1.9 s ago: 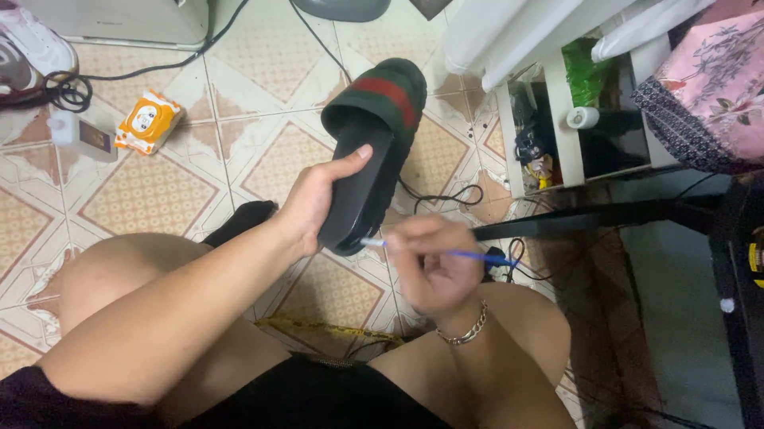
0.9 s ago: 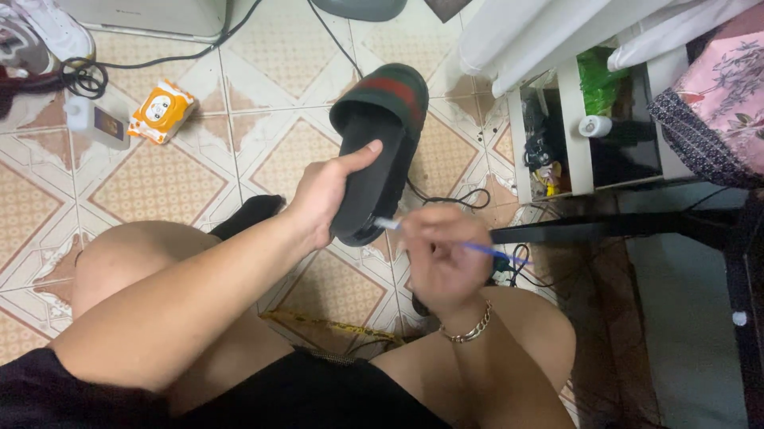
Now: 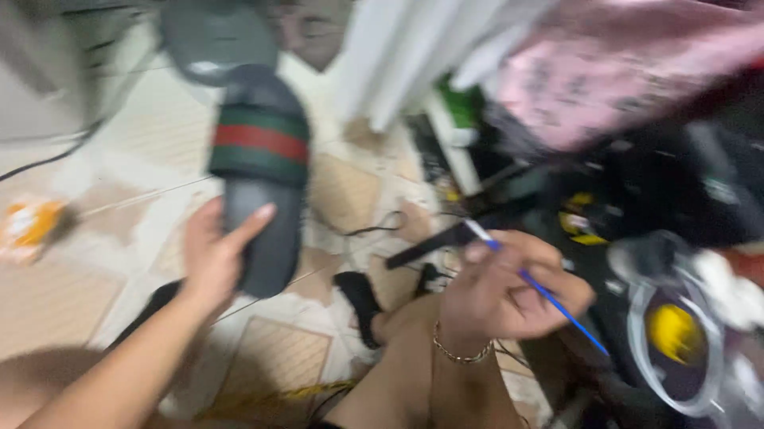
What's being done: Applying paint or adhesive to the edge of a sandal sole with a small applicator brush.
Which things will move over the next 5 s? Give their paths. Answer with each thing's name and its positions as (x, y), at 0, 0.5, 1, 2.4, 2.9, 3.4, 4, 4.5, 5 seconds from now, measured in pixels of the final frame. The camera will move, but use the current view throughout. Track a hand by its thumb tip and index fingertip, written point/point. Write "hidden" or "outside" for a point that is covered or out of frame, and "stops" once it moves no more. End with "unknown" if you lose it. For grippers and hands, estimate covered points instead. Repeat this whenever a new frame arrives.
black slide sandal with green and red strap: (261, 181) (292, 187) (296, 175) (302, 199) stops
small blue-handled brush: (532, 282) (685, 247) (662, 251) (380, 208) (365, 219) (383, 208) (394, 200) (388, 205) (402, 192)
left hand: (268, 212)/(265, 206) (289, 219)/(268, 216) (281, 215)/(257, 206) (273, 230)/(263, 213) (272, 229)/(263, 215) (267, 231)/(262, 212) (270, 232)/(264, 216) stops
right hand: (515, 244)/(548, 266) (646, 206)/(670, 221) (668, 243)/(682, 257) (345, 193)/(365, 197) (336, 200)/(353, 207) (347, 191)/(360, 199) (357, 184)/(374, 193) (358, 186)/(373, 191) (371, 177)/(388, 184)

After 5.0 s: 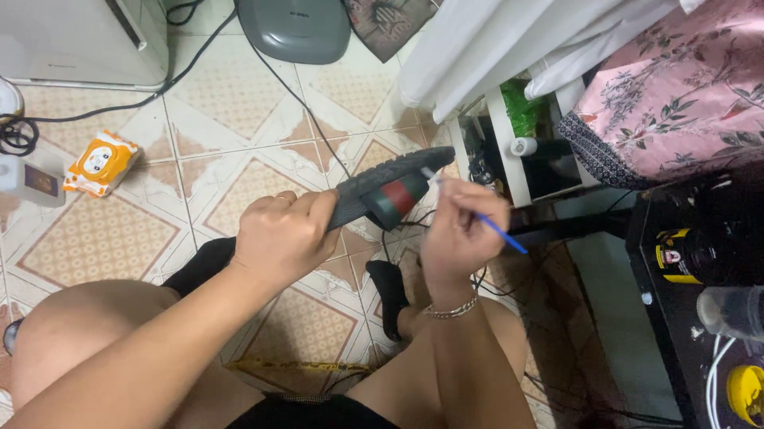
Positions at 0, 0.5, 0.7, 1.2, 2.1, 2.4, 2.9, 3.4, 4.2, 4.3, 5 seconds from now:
small blue-handled brush: (472, 209) (460, 213) (461, 210) (420, 228) (429, 220) (425, 219) (430, 219) outside (646, 315) (523, 255) (427, 222)
right hand: (442, 186)/(460, 198) (431, 189)/(447, 202) (423, 190)/(440, 200) (390, 204)/(408, 214) (397, 198)/(418, 207) (396, 197)/(416, 207) (397, 196)/(416, 207) outside (644, 277)/(647, 302) (502, 221)/(516, 245) (400, 198)/(420, 207)

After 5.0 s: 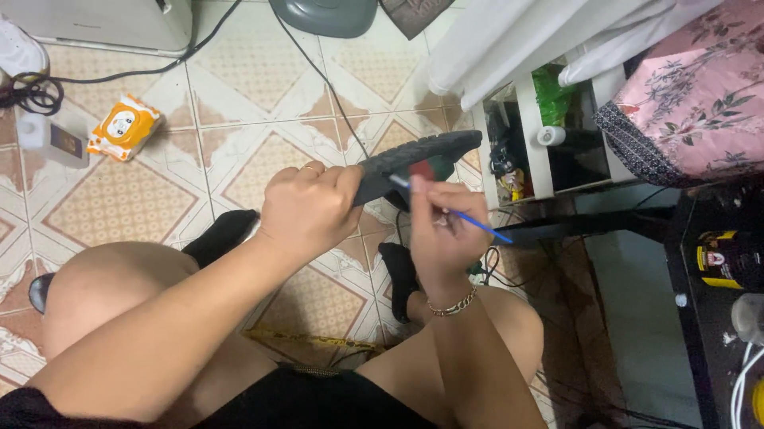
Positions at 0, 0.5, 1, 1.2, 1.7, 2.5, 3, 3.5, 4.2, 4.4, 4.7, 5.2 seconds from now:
small blue-handled brush: (449, 209) (450, 202) (446, 205) (446, 206) (447, 209) (462, 205) (463, 201) (448, 206) (443, 208) (432, 215) (433, 215) (446, 208)
right hand: (422, 183)/(443, 193) (416, 182)/(436, 191) (411, 182)/(432, 194) (409, 184)/(429, 194) (406, 187)/(427, 199) (434, 176)/(451, 187) (423, 182)/(441, 190) (421, 179)/(440, 189) (403, 190)/(424, 199) (399, 193)/(420, 201) (401, 193)/(423, 202) (416, 183)/(433, 192)

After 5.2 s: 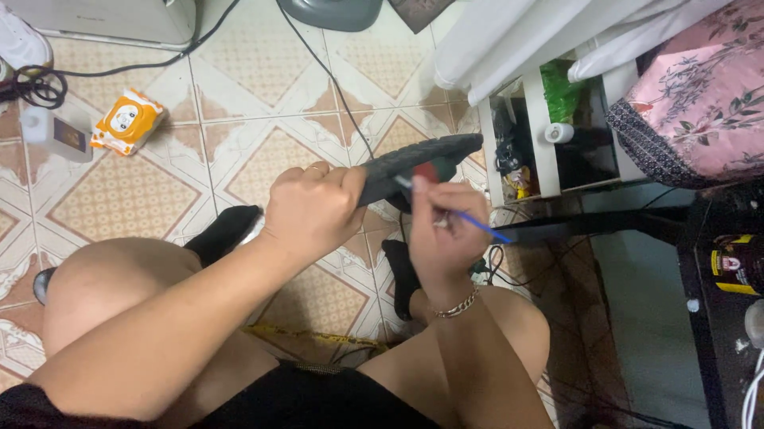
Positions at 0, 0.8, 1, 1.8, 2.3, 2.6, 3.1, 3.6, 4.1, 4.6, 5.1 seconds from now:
small blue-handled brush: (451, 210) (468, 222) (477, 236) (428, 229) (637, 313) outside outside (484, 265) (445, 243) stops
left hand: (352, 197)/(348, 190) (357, 203)/(346, 193) (354, 195)/(343, 189) (354, 190)/(341, 183) (346, 191)/(347, 169) (351, 195)/(346, 179) (347, 203)/(347, 182) (361, 197)/(362, 171) stops
right hand: (421, 184)/(439, 193) (424, 196)/(448, 203) (456, 206)/(480, 215) (400, 200)/(419, 210) (668, 308)/(675, 314) outside outside (450, 231)/(475, 247) (413, 213)/(436, 228) stops

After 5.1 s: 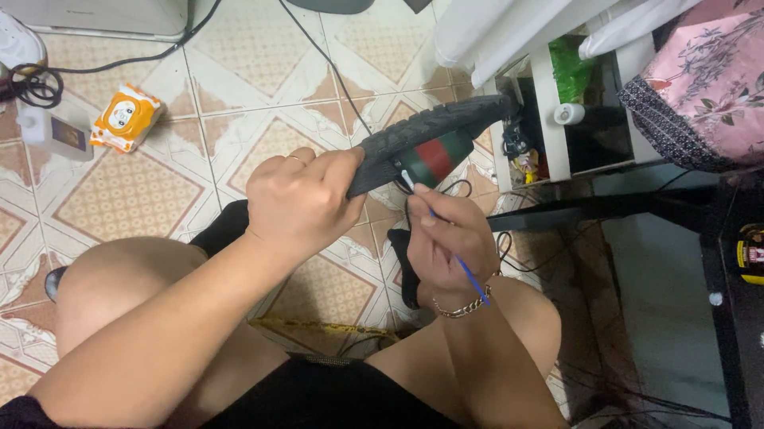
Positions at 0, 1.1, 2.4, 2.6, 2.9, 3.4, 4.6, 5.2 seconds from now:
small blue-handled brush: (443, 235) (445, 240) (445, 238) (447, 238) (448, 241) (454, 246) (443, 235) (437, 230)
right hand: (408, 202)/(431, 218) (416, 203)/(431, 220) (416, 205)/(433, 218) (416, 203)/(432, 220) (417, 204)/(433, 221) (424, 207)/(439, 224) (408, 205)/(426, 221) (405, 197)/(421, 212)

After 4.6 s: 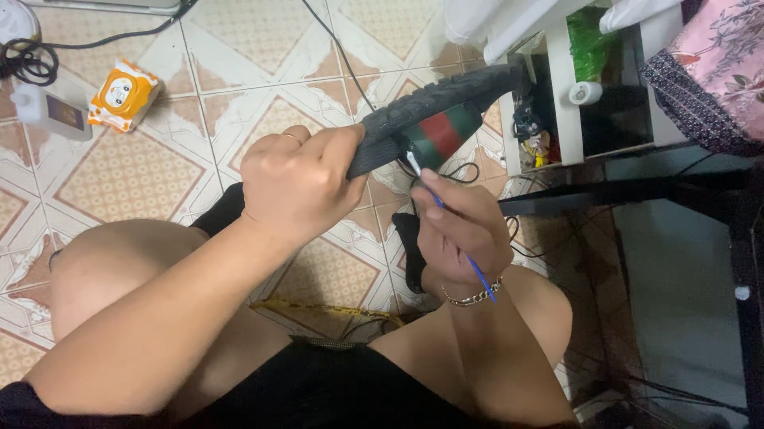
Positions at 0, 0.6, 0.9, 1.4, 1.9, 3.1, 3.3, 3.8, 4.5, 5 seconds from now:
black slide sandal with green and red strap: (399, 126) (399, 126) (400, 126) (397, 124) (397, 121) (396, 118) (395, 117) (391, 110) (392, 128) (402, 142)
small blue-handled brush: (450, 223) (443, 218) (445, 218) (448, 222) (450, 223) (458, 231) (463, 233) (506, 255) outside outside
left hand: (357, 162)/(355, 136) (356, 166)/(355, 138) (355, 162)/(354, 135) (355, 164)/(354, 133) (355, 163)/(354, 131) (352, 161)/(350, 129) (352, 158)/(350, 129) (351, 140)/(344, 127) (371, 170)/(356, 153) (379, 176)/(360, 151)
right hand: (414, 191)/(432, 207) (410, 182)/(427, 198) (413, 181)/(431, 200) (414, 187)/(433, 201) (418, 186)/(432, 201) (431, 191)/(441, 209) (438, 193)/(447, 209) (458, 215)/(486, 221) outside outside

